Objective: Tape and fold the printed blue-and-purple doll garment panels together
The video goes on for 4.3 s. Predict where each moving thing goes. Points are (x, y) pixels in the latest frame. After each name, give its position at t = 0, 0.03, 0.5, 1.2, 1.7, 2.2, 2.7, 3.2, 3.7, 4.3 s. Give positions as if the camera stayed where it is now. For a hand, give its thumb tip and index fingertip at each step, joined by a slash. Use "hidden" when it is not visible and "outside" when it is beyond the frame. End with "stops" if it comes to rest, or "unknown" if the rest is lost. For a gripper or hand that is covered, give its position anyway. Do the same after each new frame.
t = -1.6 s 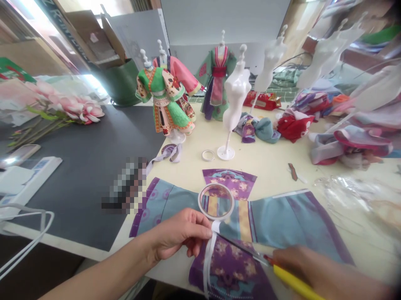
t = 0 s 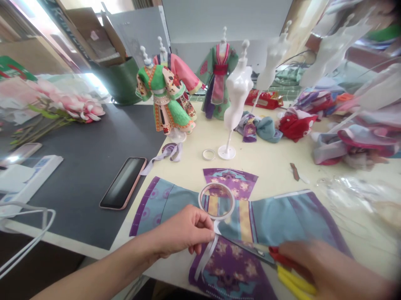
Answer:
scissors with red and yellow handles: (271, 257) (271, 257) (270, 259) (288, 266) (297, 173) (275, 161) (281, 165) stops
narrow strip of white tape: (207, 257) (207, 257) (206, 257) (202, 251) (217, 250) (231, 252) (239, 250) (240, 252) (242, 247) (249, 234)
left hand: (214, 239)/(212, 242) (215, 239)/(212, 242) (213, 238)/(211, 244) (211, 231)/(208, 235) (221, 222)/(213, 227) (227, 225)/(223, 232) (235, 225)/(231, 232) (236, 225)/(234, 233) (235, 228)/(232, 237) (224, 221)/(222, 236)

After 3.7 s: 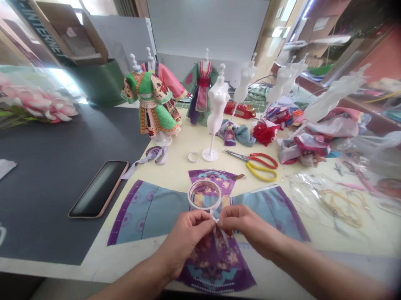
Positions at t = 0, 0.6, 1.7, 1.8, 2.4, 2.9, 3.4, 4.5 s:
roll of white double-sided tape: (204, 195) (202, 191) (203, 190) (203, 193) (214, 217) (229, 238) (234, 235) (251, 247)
narrow strip of white tape: (224, 236) (230, 222) (200, 171) (199, 172) (222, 183) (229, 189) (233, 190) (235, 191)
left hand: (218, 219)/(215, 229) (208, 215)/(207, 229) (189, 206)/(186, 223) (189, 205)/(184, 224) (193, 217)/(191, 213) (198, 219)/(195, 220) (195, 244)/(197, 229) (223, 262)/(224, 258)
right hand: (218, 224)/(224, 231) (228, 222)/(229, 224) (215, 192)/(201, 167) (215, 195)/(201, 168) (232, 213)/(216, 178) (263, 229)/(239, 182) (268, 224)/(247, 181) (274, 222)/(245, 186)

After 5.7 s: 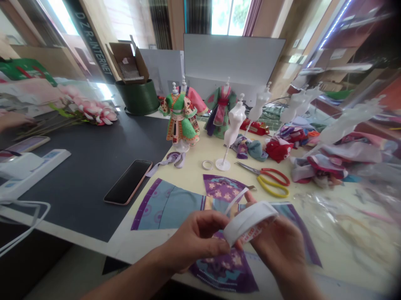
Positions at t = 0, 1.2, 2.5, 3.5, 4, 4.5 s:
roll of white double-sided tape: (251, 223) (193, 170) stops
narrow strip of white tape: (236, 200) (294, 228) (313, 252) (243, 257) (225, 267) (218, 265)
left hand: (235, 252)/(238, 237) (190, 178)/(198, 176) (184, 223)/(192, 211) (229, 267)/(235, 257) (222, 277)/(226, 266) (206, 265)/(214, 267)
right hand: (274, 213)/(260, 196) (309, 229)/(297, 220) (338, 242)/(331, 240) (263, 273)/(252, 261) (244, 294)/(232, 273) (236, 297)/(223, 271)

